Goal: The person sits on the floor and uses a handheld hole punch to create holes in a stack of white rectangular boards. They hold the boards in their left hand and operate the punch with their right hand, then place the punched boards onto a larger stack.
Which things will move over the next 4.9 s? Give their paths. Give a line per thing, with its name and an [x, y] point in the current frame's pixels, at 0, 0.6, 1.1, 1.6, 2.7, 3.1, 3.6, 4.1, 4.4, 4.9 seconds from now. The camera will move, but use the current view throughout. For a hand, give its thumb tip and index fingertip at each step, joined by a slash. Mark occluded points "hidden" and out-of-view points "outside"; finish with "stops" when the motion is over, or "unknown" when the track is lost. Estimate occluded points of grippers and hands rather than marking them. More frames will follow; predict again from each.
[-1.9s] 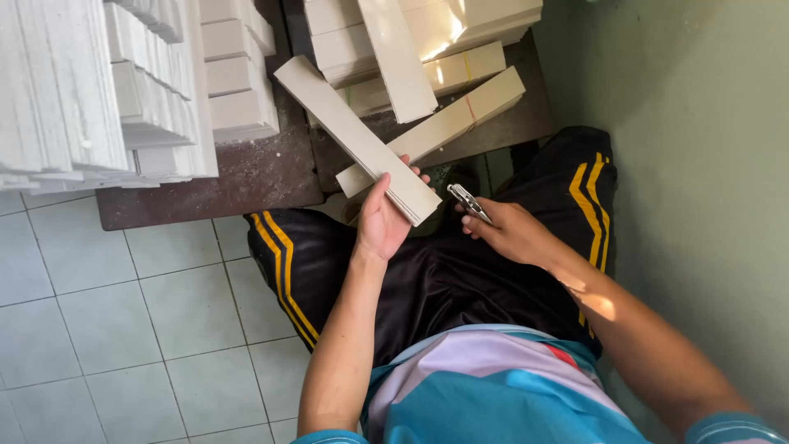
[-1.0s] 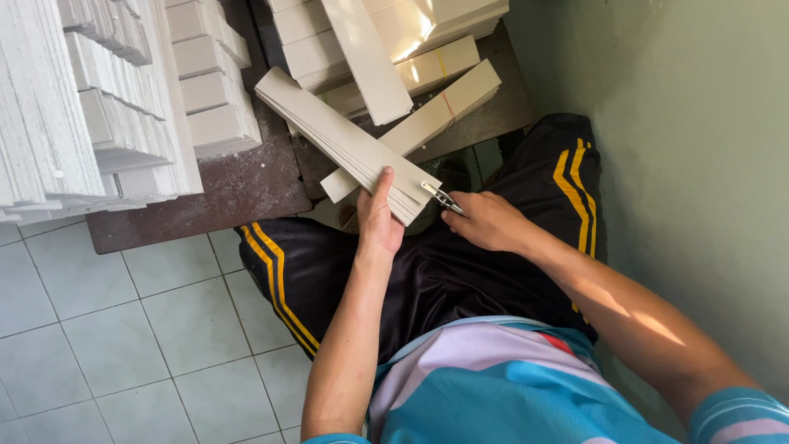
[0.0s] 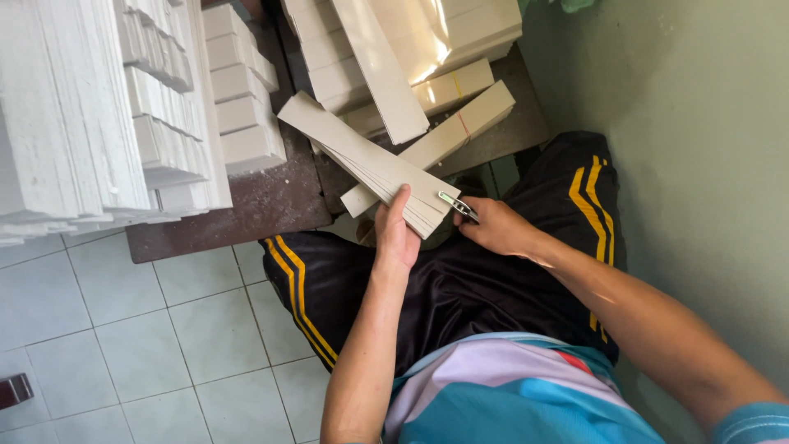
metal handheld hole punch: [461, 207] [462, 207] [489, 202] [487, 205] [470, 218] [454, 220] [453, 216] [457, 210] [464, 214] [465, 217]
left hand: [411, 180]/[404, 174] [413, 180]/[400, 182] [412, 177]/[401, 178] [401, 181]/[399, 175] [404, 189]/[397, 183] [406, 188]/[399, 184] [409, 184]/[402, 177] [411, 181]/[399, 184] [395, 183]/[395, 174] [402, 187]/[393, 187]
right hand: [460, 229]/[455, 223] [462, 220]/[467, 225] [479, 214]/[473, 211] [477, 219]/[470, 218] [472, 236]/[479, 244] [451, 231]/[463, 242] [450, 236]/[448, 234] [454, 226]/[463, 232] [463, 230]/[474, 232] [465, 232]/[471, 239]

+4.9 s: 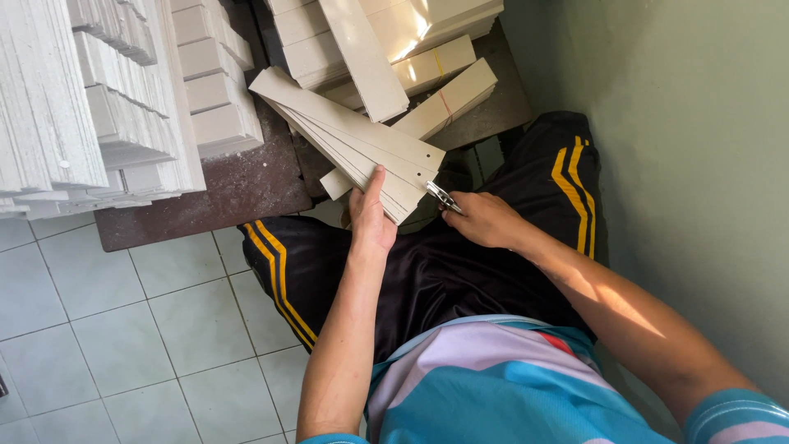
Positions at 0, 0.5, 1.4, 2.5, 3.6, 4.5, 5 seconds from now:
metal handheld hole punch: [446, 199] [450, 193] [432, 200] [437, 200] [425, 203] [446, 201] [442, 207]
right hand: [447, 213]/[453, 221] [450, 212]/[452, 219] [429, 214]/[440, 223] [434, 213]/[450, 217] [425, 224]/[421, 221] [442, 214]/[458, 219] [441, 219]/[455, 227]

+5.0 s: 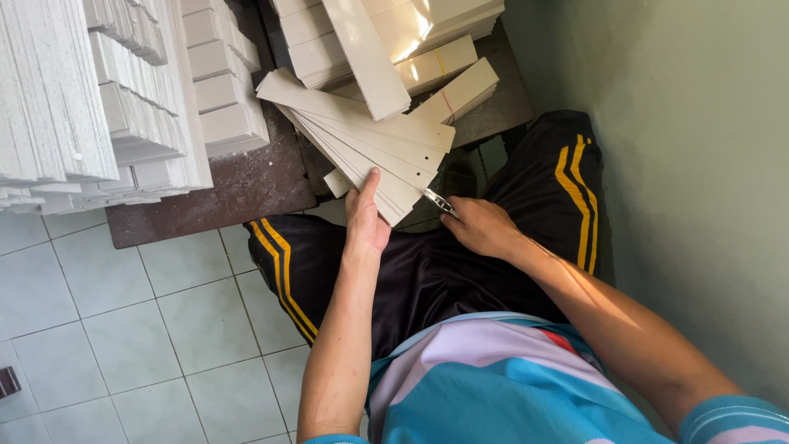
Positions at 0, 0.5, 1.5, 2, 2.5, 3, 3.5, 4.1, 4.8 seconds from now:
metal handheld hole punch: [444, 205] [428, 203] [435, 195] [441, 199] [428, 201] [428, 201] [435, 198] [435, 207] [420, 204]
right hand: [444, 217]/[457, 225] [428, 216]/[444, 224] [433, 211]/[443, 215] [441, 211]/[454, 219] [426, 216]/[438, 226] [428, 223]/[426, 218] [432, 212]/[442, 214] [434, 219]/[451, 229] [417, 224]/[420, 222]

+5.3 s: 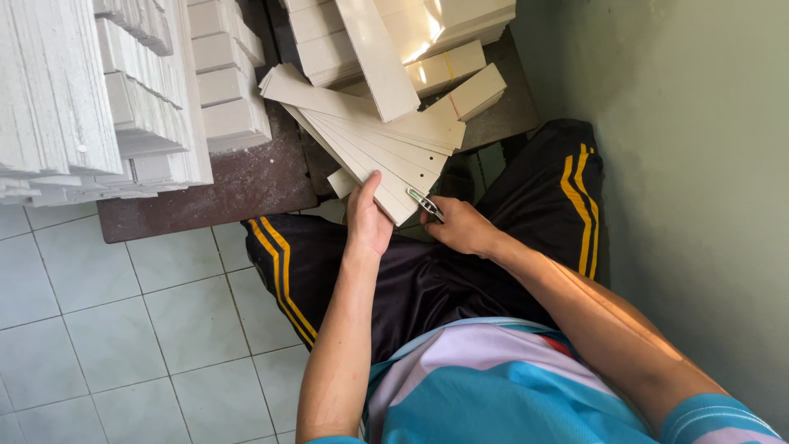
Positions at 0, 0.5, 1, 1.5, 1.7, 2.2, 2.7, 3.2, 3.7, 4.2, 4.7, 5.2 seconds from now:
metal handheld hole punch: [428, 205] [433, 197] [472, 200] [480, 204] [478, 206] [450, 201] [446, 206] [439, 207] [427, 207] [429, 205] [435, 198] [438, 207]
left hand: [381, 166]/[375, 159] [386, 164]/[376, 162] [355, 161]/[370, 156] [361, 163]/[373, 157] [363, 167]/[371, 161] [368, 169]/[370, 162] [372, 172]/[369, 166] [372, 173]/[369, 167] [373, 171]/[370, 166] [384, 169]/[375, 161] stops
right hand: [426, 226]/[426, 223] [437, 215]/[447, 218] [462, 207]/[467, 213] [467, 213]/[472, 216] [466, 217]/[468, 218] [448, 216]/[457, 215] [448, 221]/[457, 227] [438, 223]/[450, 231] [431, 220]/[445, 229] [426, 226]/[428, 222] [439, 215]/[446, 214] [442, 220]/[454, 223]

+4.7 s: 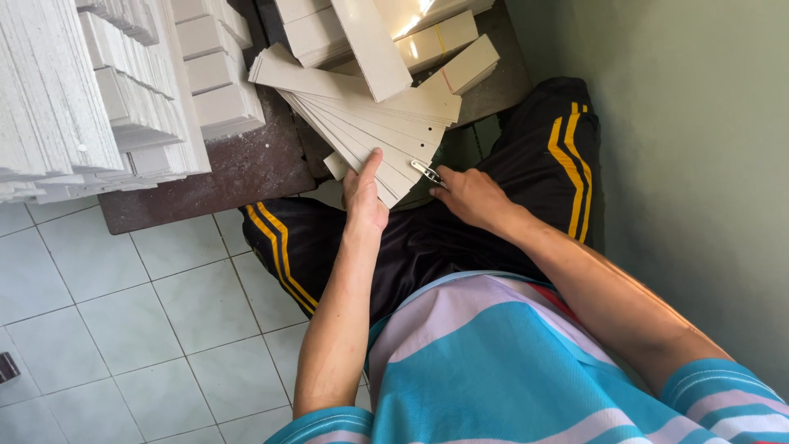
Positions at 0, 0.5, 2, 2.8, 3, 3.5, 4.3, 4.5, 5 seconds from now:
right hand: [437, 192]/[444, 191] [439, 197]/[451, 199] [436, 196]/[439, 191] [433, 201]/[449, 211] [426, 200]/[439, 211] [416, 204]/[419, 200] [434, 191]/[443, 197] [435, 194]/[453, 195] [436, 200]/[449, 205]

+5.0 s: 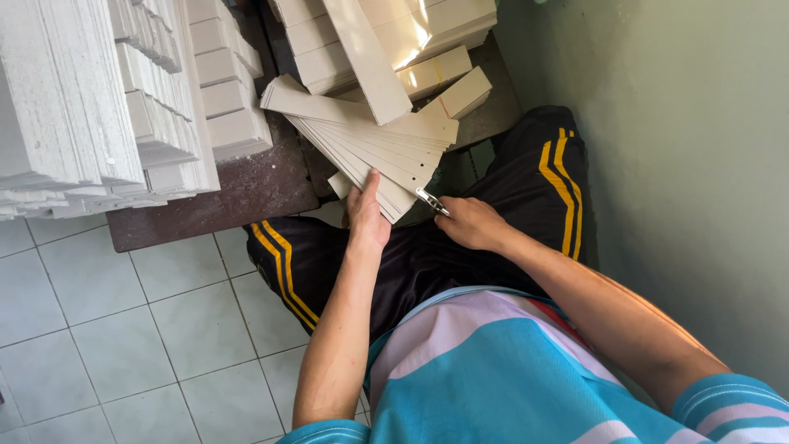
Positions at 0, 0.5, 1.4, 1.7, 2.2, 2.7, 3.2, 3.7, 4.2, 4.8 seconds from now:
metal handheld hole punch: [436, 203] [429, 203] [427, 197] [429, 193] [430, 205] [420, 202] [424, 199] [437, 195] [446, 197] [432, 205]
right hand: [436, 217]/[448, 222] [427, 219]/[431, 226] [426, 213]/[432, 209] [430, 210]/[439, 207] [430, 217]/[444, 223] [416, 219]/[420, 218] [424, 217]/[423, 212] [436, 209]/[443, 208] [447, 211]/[460, 214] [435, 220]/[448, 226]

